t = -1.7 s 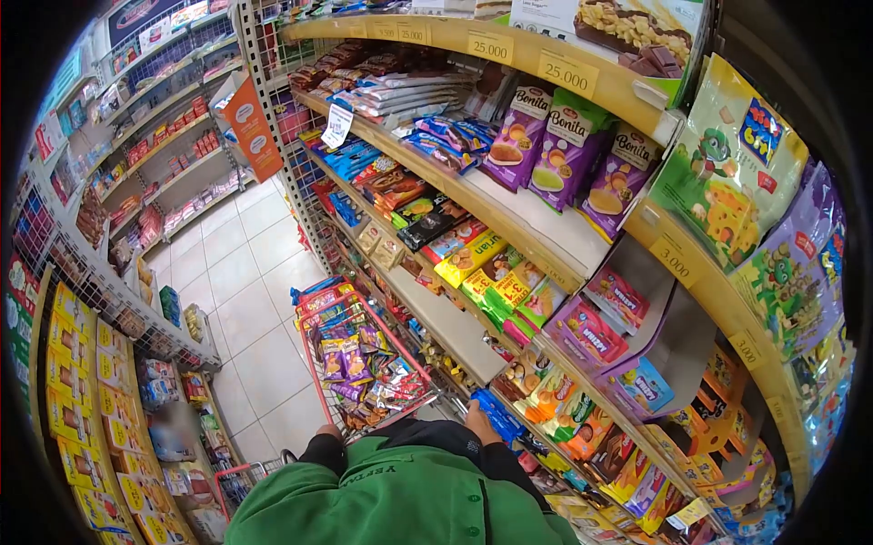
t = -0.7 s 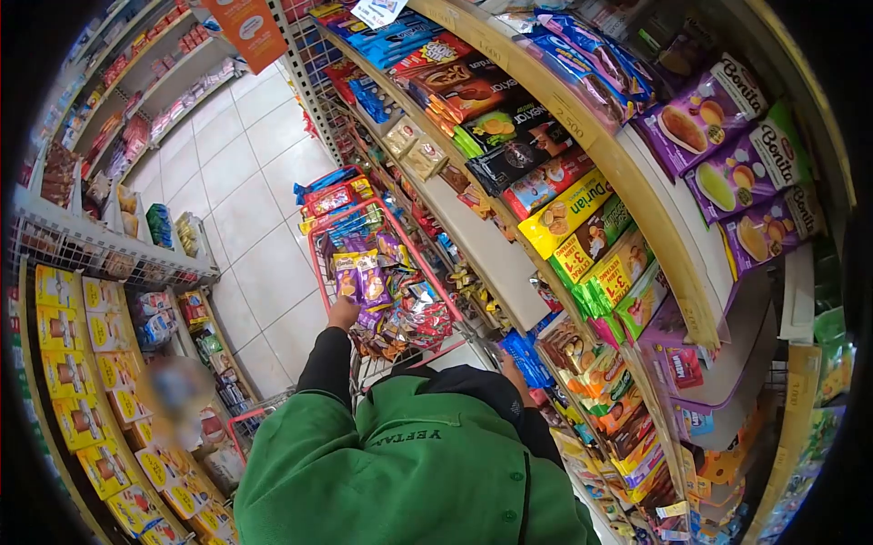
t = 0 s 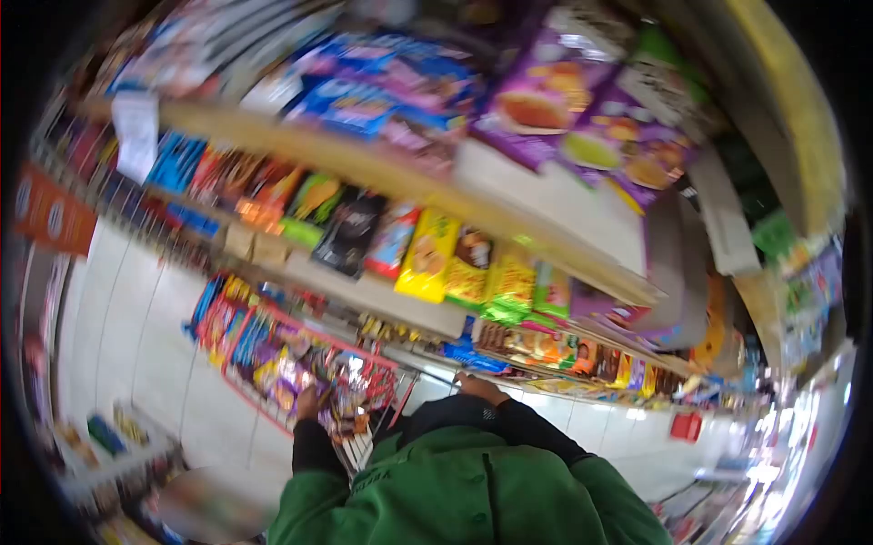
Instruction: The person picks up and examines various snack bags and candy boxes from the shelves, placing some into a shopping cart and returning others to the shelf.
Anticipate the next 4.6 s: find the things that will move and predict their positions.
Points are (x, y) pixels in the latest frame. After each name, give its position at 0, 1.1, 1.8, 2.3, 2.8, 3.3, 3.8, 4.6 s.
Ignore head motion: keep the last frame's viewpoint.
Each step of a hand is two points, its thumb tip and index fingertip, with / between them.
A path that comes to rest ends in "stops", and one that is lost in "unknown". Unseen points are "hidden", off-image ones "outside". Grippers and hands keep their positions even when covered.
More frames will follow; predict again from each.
pink Whizpy snack pack: (642, 264) (642, 264) (642, 264) (642, 267) (683, 284) (700, 287) hidden hidden
left hand: (329, 395)/(318, 392) (331, 368)/(324, 360) (681, 308)/(688, 291) (663, 304)/(666, 291) (662, 306)/(665, 289) (658, 304)/(666, 289) stops
right hand: (460, 394)/(457, 381) (580, 417)/(577, 400) (690, 318)/(696, 305) (649, 277)/(656, 258) (700, 275)/(702, 258) (755, 274)/(741, 265) (726, 254)/(711, 243) (656, 300)/(656, 290)

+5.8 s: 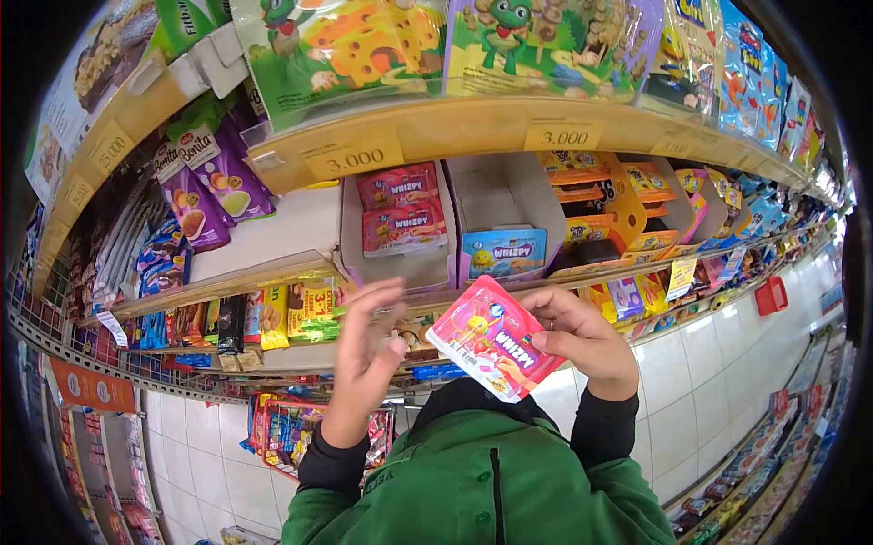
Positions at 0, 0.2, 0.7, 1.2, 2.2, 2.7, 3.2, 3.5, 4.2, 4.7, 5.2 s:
pink Whizpy snack pack: (494, 339) (484, 354) (461, 358) (369, 379) (348, 389) (355, 391) (363, 389) (371, 380) (400, 372) (389, 371) (381, 380)
pink Whizpy snack pack: (404, 228) (404, 228) (404, 228) (404, 228) (405, 258) (404, 255) (386, 212) (424, 215) (460, 269) (427, 270) (389, 259)
left hand: (398, 336)/(396, 293) (421, 342)/(447, 317) (407, 373)/(422, 329) (336, 392)/(347, 357) (300, 391)/(324, 365) (306, 392)/(330, 369) (311, 389)/(337, 368) (319, 378)/(349, 358) (335, 372)/(379, 347) (325, 390)/(357, 349) (313, 396)/(351, 357)
right hand: (536, 336)/(518, 309) (524, 342)/(499, 318) (505, 321)/(481, 303) (399, 218)/(390, 204) (414, 247)/(407, 227) (408, 238)/(405, 222) (390, 185)/(385, 167) (459, 180)/(434, 166) (476, 196)/(454, 229) (435, 211)/(432, 239) (399, 206)/(412, 231)

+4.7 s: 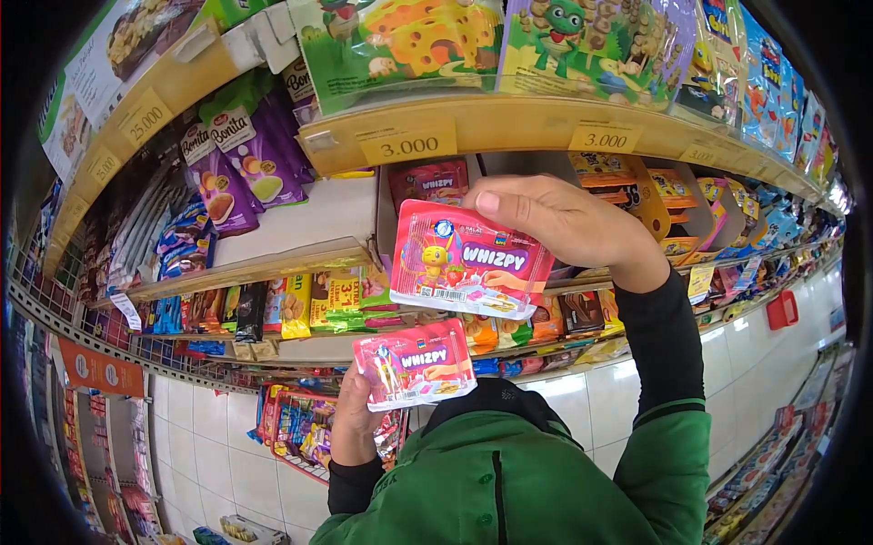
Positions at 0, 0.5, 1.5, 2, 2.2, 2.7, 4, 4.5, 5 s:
pink Whizpy snack pack: (415, 364) (404, 372) (394, 383) (399, 380) (404, 379) (405, 374) (437, 226) (431, 181) (433, 185)
pink Whizpy snack pack: (472, 260) (437, 247) (420, 207) (433, 269) (436, 270) (439, 268) hidden (442, 262) (445, 266)
left hand: (353, 380)/(384, 340) (340, 386)/(378, 349) (335, 403)/(367, 360) (341, 399)/(373, 357) (345, 396)/(377, 356) (347, 390)/(378, 352) (452, 322)/(449, 286) (470, 294)/(443, 251) (468, 308)/(446, 265)
right hand: (486, 201)/(477, 230) (453, 194)/(458, 221) (434, 197)/(432, 172) (442, 269)/(428, 253) (441, 273)/(426, 255) (431, 253)/(434, 249) (458, 184)/(460, 185) (462, 125)/(463, 130) (441, 136)/(442, 127)

